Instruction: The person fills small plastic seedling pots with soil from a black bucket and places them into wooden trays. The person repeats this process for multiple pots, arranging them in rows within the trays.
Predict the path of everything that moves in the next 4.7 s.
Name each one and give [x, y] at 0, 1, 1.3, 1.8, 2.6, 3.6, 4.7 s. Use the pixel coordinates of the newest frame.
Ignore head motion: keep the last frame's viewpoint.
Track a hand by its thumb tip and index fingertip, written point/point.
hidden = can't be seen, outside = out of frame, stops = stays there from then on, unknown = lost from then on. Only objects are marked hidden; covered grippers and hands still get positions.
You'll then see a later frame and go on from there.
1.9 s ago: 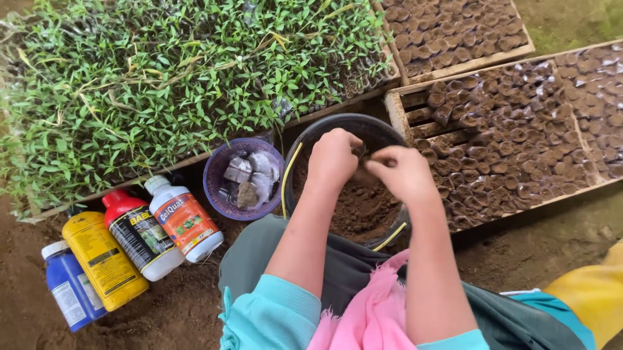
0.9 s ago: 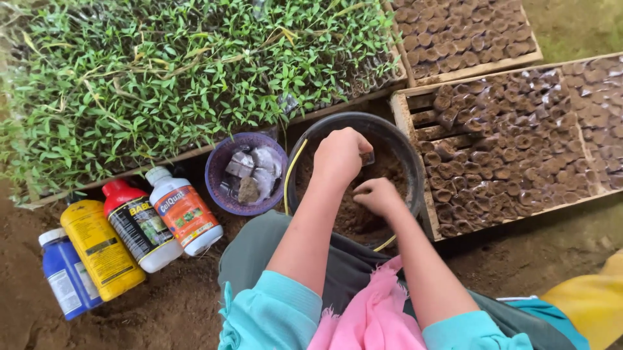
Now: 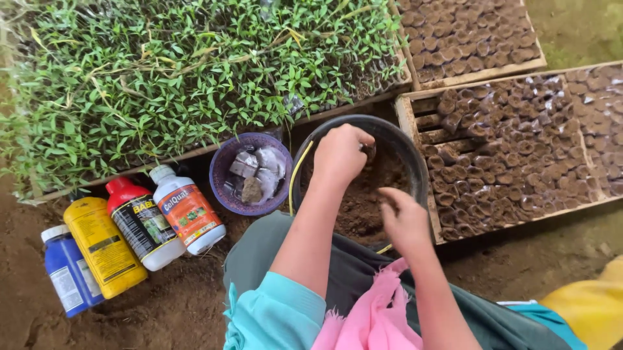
small clear plastic seedling pot with soil: [368, 153] [367, 152] [371, 157] [370, 160] [380, 158] [388, 164] [385, 156]
left hand: [360, 153]/[373, 142] [360, 154]/[372, 143] [362, 160]/[374, 148] [360, 160]/[373, 150] [374, 165]/[385, 153] [384, 177]/[388, 171] [387, 168]/[385, 161]
right hand: [385, 206]/[380, 190] [347, 196]/[347, 184] [377, 196]/[366, 195] [338, 211]/[339, 201] [383, 164]/[386, 155] [406, 155]/[408, 137] [414, 146]/[409, 141]

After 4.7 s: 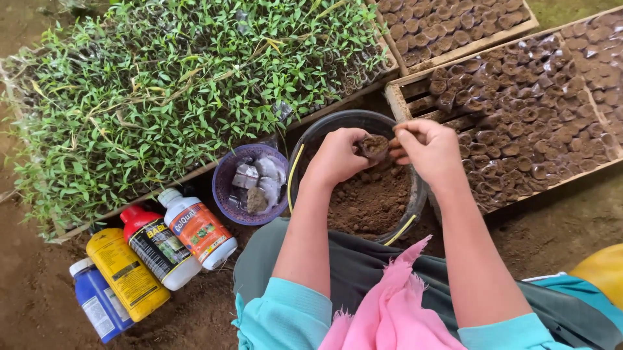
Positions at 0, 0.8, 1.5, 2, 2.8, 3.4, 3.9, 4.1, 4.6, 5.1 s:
left hand: [376, 159]/[374, 153] [371, 158]/[375, 147] [372, 152]/[373, 135] [371, 151]/[368, 130] [384, 156]/[378, 135] [384, 154]/[382, 136] [392, 165]/[395, 141] [389, 159]/[393, 138] [388, 156]/[388, 141] [387, 153]/[382, 145]
right hand: [400, 134]/[396, 129] [389, 179]/[383, 167] [379, 156]/[372, 137] [395, 149]/[387, 137] [369, 193]/[369, 186] [388, 141]/[380, 125] [375, 138]/[381, 125] [383, 132]/[385, 123] [387, 129]/[385, 123] [381, 133]/[387, 121]

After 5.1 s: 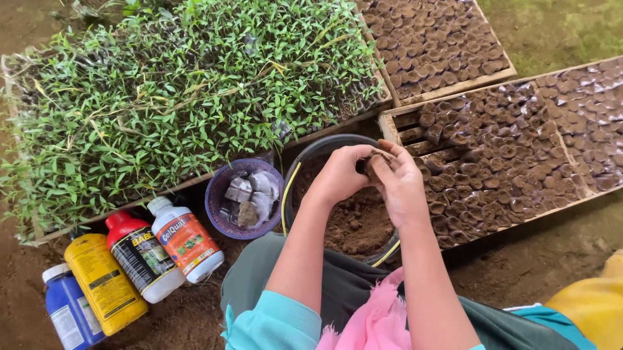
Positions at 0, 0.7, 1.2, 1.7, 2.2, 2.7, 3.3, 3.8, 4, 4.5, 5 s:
small clear plastic seedling pot with soil: [371, 165] [369, 168] [369, 168] [368, 169] [368, 166] [367, 169] [435, 148] [413, 151] [414, 150] [415, 146] hidden
left hand: [381, 175]/[377, 167] [376, 178]/[377, 169] [376, 182]/[379, 166] [374, 182]/[377, 171] [370, 179]/[377, 161] [370, 179]/[378, 157] [379, 194]/[365, 199] [367, 191]/[366, 192] [367, 191]/[368, 186] [353, 174]/[355, 164] [333, 165]/[326, 151]
right hand: [376, 157]/[382, 146] [367, 168]/[371, 154] [368, 166]/[368, 152] [368, 164]/[368, 149] [366, 161]/[364, 146] [371, 170]/[377, 157] [437, 148]/[442, 141] [409, 149]/[414, 148] [415, 145]/[415, 143] [420, 142]/[423, 137] [345, 172]/[345, 169]

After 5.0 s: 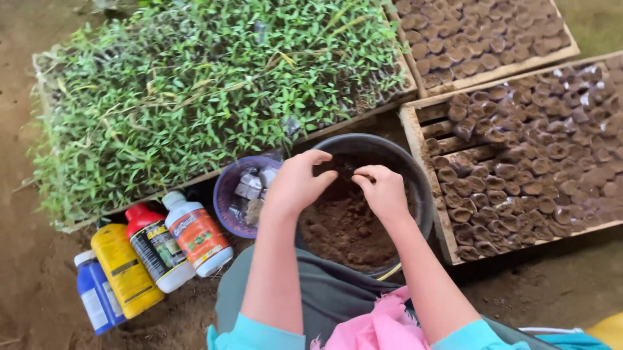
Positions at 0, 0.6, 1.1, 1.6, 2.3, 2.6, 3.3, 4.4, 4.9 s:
small clear plastic seedling pot with soil: hidden [345, 181] [348, 181] [352, 179] [360, 175] [357, 179] [352, 179] [365, 171] [360, 174]
left hand: [335, 174]/[330, 156] [337, 192]/[335, 161] [350, 193]/[357, 182] [362, 196]/[368, 179] [368, 190]/[368, 176] [362, 196]/[362, 187] [356, 195]/[357, 184] [378, 185]/[380, 158] [373, 194]/[375, 171]
right hand: [355, 176]/[355, 172] [345, 191]/[350, 179] [363, 184]/[370, 177] [335, 184]/[337, 177] [364, 219]/[364, 208] [384, 184]/[377, 164] [366, 185]/[358, 167] [384, 181]/[385, 178] [374, 209]/[374, 208]

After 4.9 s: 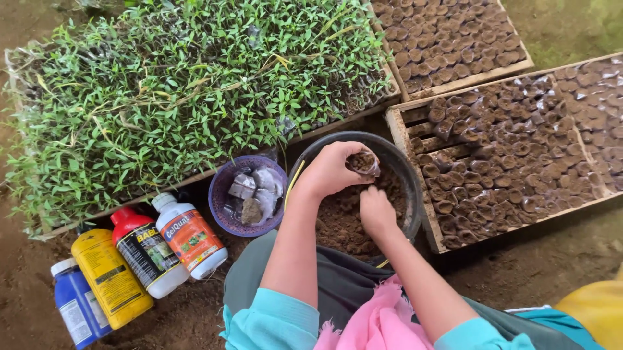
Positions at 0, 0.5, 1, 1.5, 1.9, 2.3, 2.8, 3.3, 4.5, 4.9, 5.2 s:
small clear plastic seedling pot with soil: [362, 162] [365, 166] [364, 167] [363, 168] [359, 169] [360, 168] [362, 169] [363, 171] [368, 178] [366, 170] [364, 166]
left hand: [375, 180]/[376, 159] [373, 183]/[371, 163] [371, 184]/[371, 164] [364, 183]/[363, 167] [364, 184]/[361, 168] [362, 182]/[360, 167] [367, 185]/[362, 168] [364, 186]/[358, 171] [369, 190]/[369, 177] [370, 188]/[366, 172] [374, 183]/[372, 163]
right hand: [367, 202]/[367, 201] [357, 190]/[369, 182] [363, 215]/[358, 206] [386, 177]/[380, 163] [380, 171]/[366, 166] [381, 172]/[363, 168] [385, 168]/[370, 161] [384, 178]/[370, 173] [394, 173]/[379, 161] [373, 177]/[371, 163] [400, 167]/[389, 148]

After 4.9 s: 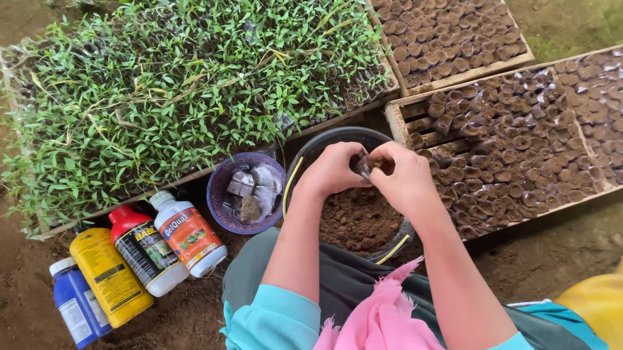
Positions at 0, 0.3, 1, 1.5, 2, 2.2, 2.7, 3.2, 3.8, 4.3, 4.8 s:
small clear plastic seedling pot with soil: [365, 165] [363, 160] [357, 158] [359, 161] [360, 161] [361, 161] [356, 151] [358, 156] [360, 161] [363, 160] [367, 160]
left hand: [369, 183]/[365, 167] [373, 178]/[371, 158] [362, 171]/[367, 147] [364, 175]/[367, 154] [365, 178]/[366, 161] [368, 176]/[368, 156] [364, 164]/[363, 142] [363, 167]/[365, 149] [362, 173]/[360, 160] [370, 173]/[369, 157] [375, 174]/[374, 157]
right hand: [372, 172]/[370, 157] [399, 161]/[388, 142] [353, 178]/[351, 174] [366, 201]/[364, 195] [375, 164]/[371, 149] [381, 160]/[376, 148] [364, 173]/[364, 175] [355, 201]/[352, 200] [382, 158]/[376, 147] [390, 161]/[388, 145] [382, 149]/[392, 136]

